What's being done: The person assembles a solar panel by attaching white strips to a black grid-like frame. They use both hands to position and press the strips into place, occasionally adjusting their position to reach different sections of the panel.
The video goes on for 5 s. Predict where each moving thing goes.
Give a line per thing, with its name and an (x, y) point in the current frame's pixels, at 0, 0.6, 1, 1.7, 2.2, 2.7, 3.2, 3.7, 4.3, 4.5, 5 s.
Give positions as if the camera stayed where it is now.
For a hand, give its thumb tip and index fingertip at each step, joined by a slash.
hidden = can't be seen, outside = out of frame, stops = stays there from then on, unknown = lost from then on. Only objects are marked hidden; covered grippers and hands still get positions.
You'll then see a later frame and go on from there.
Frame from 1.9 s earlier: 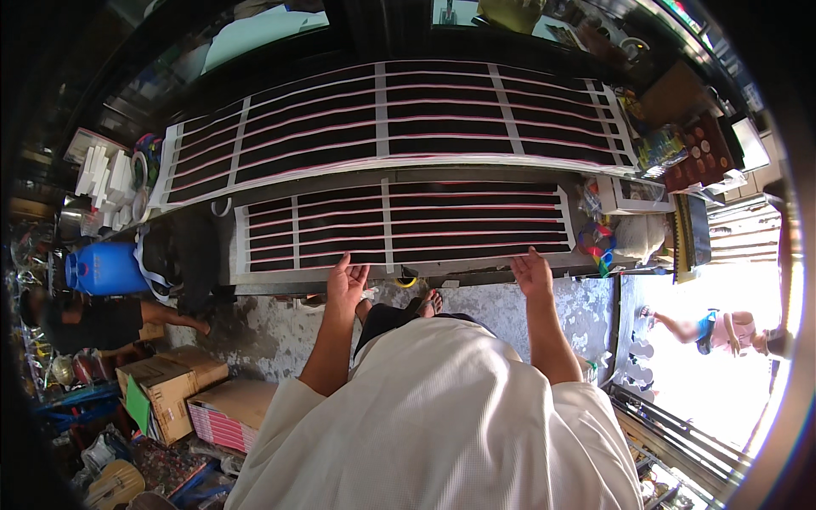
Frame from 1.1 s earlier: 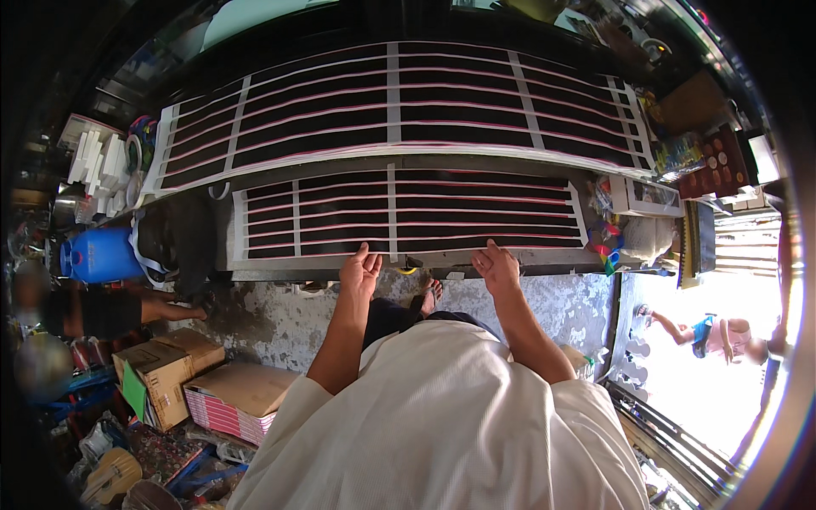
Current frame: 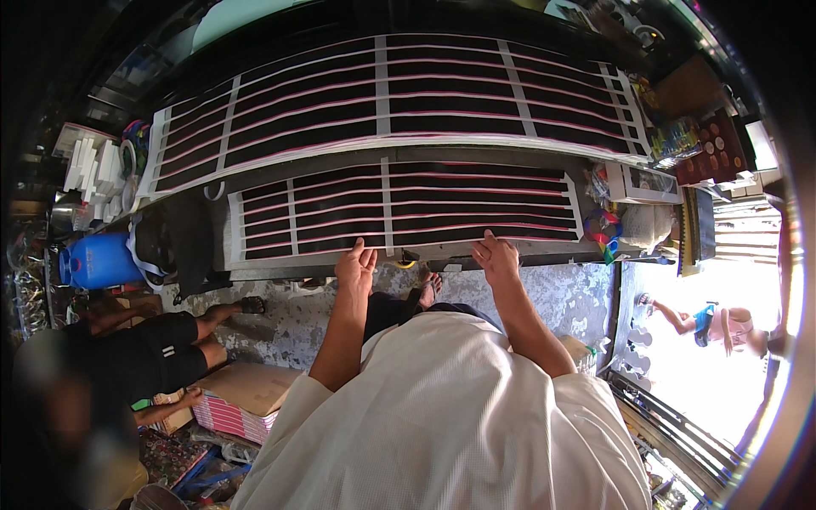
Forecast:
left hand: (359, 238)/(359, 238) (376, 241)/(366, 241) (375, 241)/(366, 241) (380, 250)/(378, 250) (391, 266)/(382, 255) (390, 253)/(386, 252) (389, 250)/(386, 250) (385, 248)/(383, 248) stops
right hand: (487, 230)/(483, 236) (487, 235)/(484, 240) (485, 237)/(483, 239) (484, 238)/(481, 239) (484, 240)/(481, 239) (483, 241)/(482, 241) (485, 240)/(482, 239) (490, 239)/(484, 237) (476, 251)/(472, 251) (448, 255)/(453, 242) (409, 245)/(396, 216)

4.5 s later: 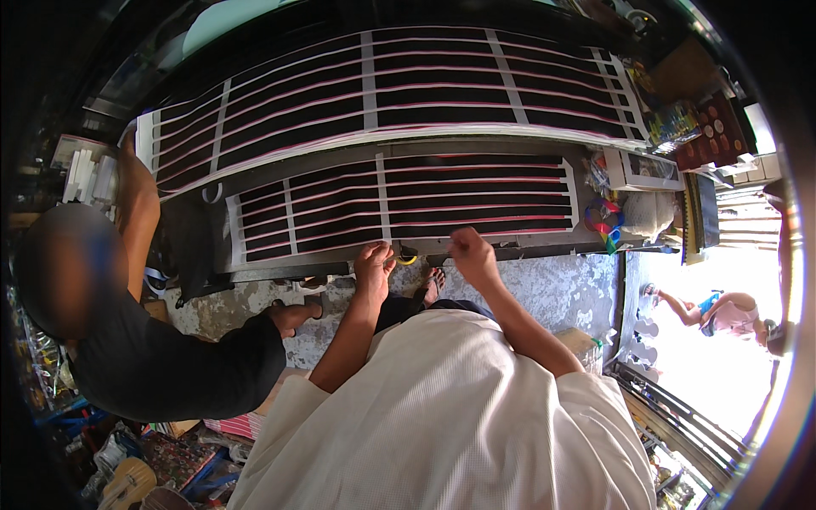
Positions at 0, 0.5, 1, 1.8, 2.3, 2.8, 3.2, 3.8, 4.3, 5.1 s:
black sheet with pink and white stripes: (395, 198) (393, 197) (393, 196) (392, 194) (391, 196) (390, 197) (394, 197) (394, 210) (382, 214) (383, 213)
left hand: (386, 243)/(384, 242) (388, 243)/(383, 239) (390, 240)/(389, 236) (388, 235)/(387, 242) (384, 234)/(386, 237) (381, 231)/(382, 235) (381, 236)/(387, 241) (309, 250)/(308, 250) (303, 255)/(293, 255) (357, 174)/(359, 170)
right hand: (447, 249)/(451, 236) (407, 240)/(393, 211) (406, 242)/(395, 212) (417, 264)/(405, 242) (390, 262)/(389, 251) (391, 259)/(389, 249) (402, 267)/(399, 253) (482, 263)/(490, 243) (500, 266)/(511, 245) (526, 293)/(535, 277)

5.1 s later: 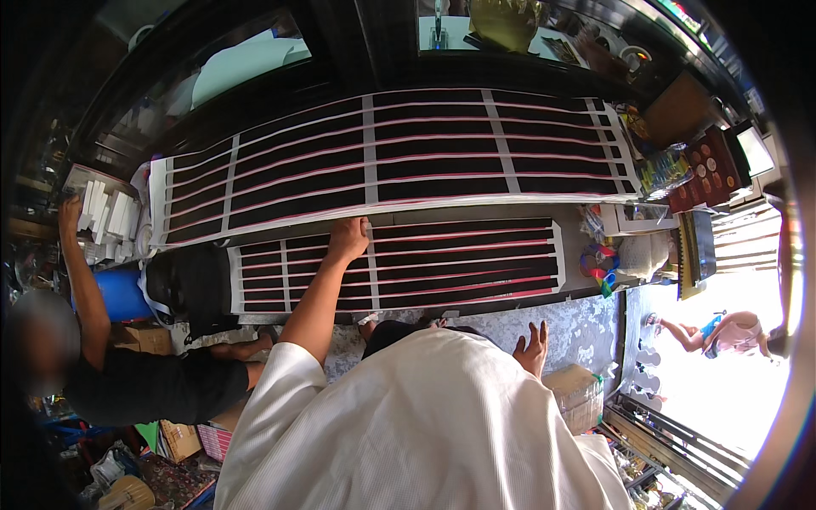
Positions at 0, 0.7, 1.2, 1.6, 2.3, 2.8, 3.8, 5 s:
left hand: (361, 227)/(362, 222) (362, 234)/(367, 225) (367, 237)/(364, 231) (366, 234)/(359, 229) (336, 277)/(317, 259) (335, 282)/(312, 262) (371, 298)/(349, 272) (373, 290)/(351, 267)

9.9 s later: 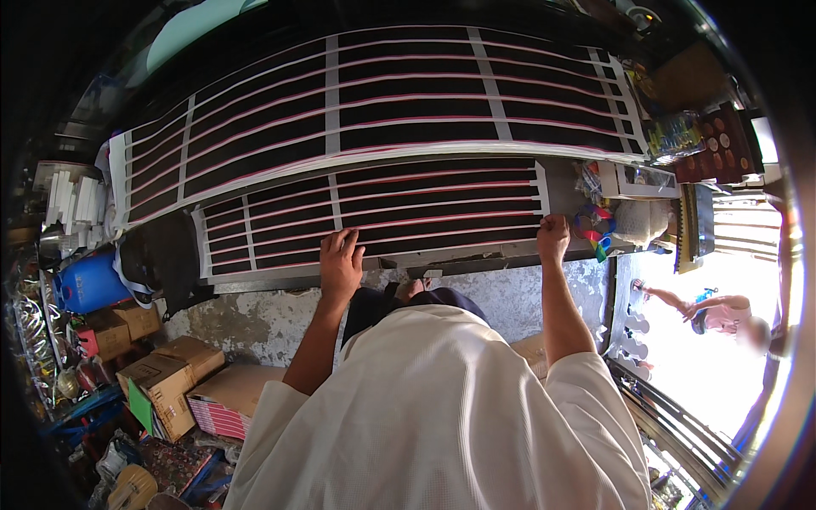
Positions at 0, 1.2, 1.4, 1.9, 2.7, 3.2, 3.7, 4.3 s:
left hand: (362, 248)/(357, 232) (361, 249)/(356, 230) (361, 248)/(357, 231) (362, 249)/(357, 231) (367, 258)/(361, 243) (370, 261)/(363, 243) (381, 268)/(369, 242) (381, 267)/(369, 242)
right hand: (544, 222)/(547, 220) (544, 223)/(547, 217) (544, 224)/(548, 218) (544, 224)/(548, 219) (544, 224)/(548, 219) (545, 223)/(549, 217) (468, 232)/(474, 213) (455, 231)/(466, 216)

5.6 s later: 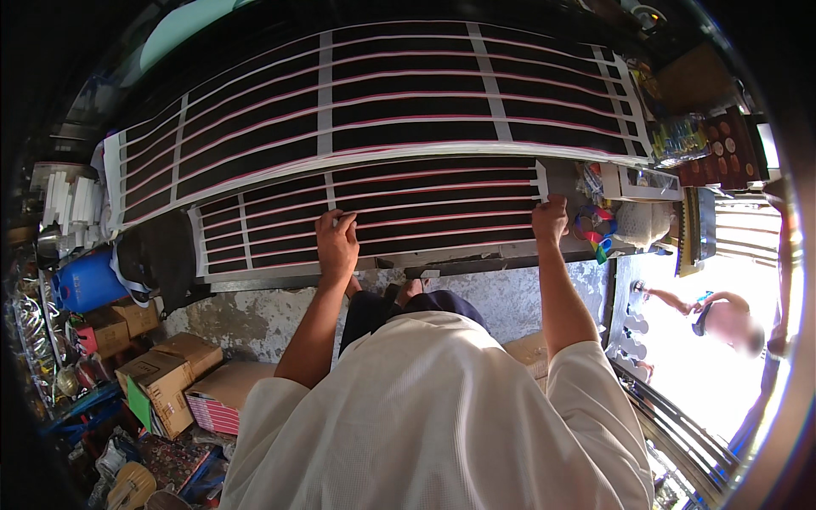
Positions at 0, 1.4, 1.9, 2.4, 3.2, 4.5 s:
left hand: (352, 223)/(354, 214) (380, 222)/(381, 212) (382, 222)/(383, 212) (340, 213)/(336, 201) (342, 216)/(338, 205) (348, 219)/(343, 204)
right hand: (539, 206)/(548, 197) (454, 216)/(448, 204) (466, 214)/(463, 200) (526, 193)/(542, 185) (535, 189)/(536, 186) (538, 193)/(541, 184)

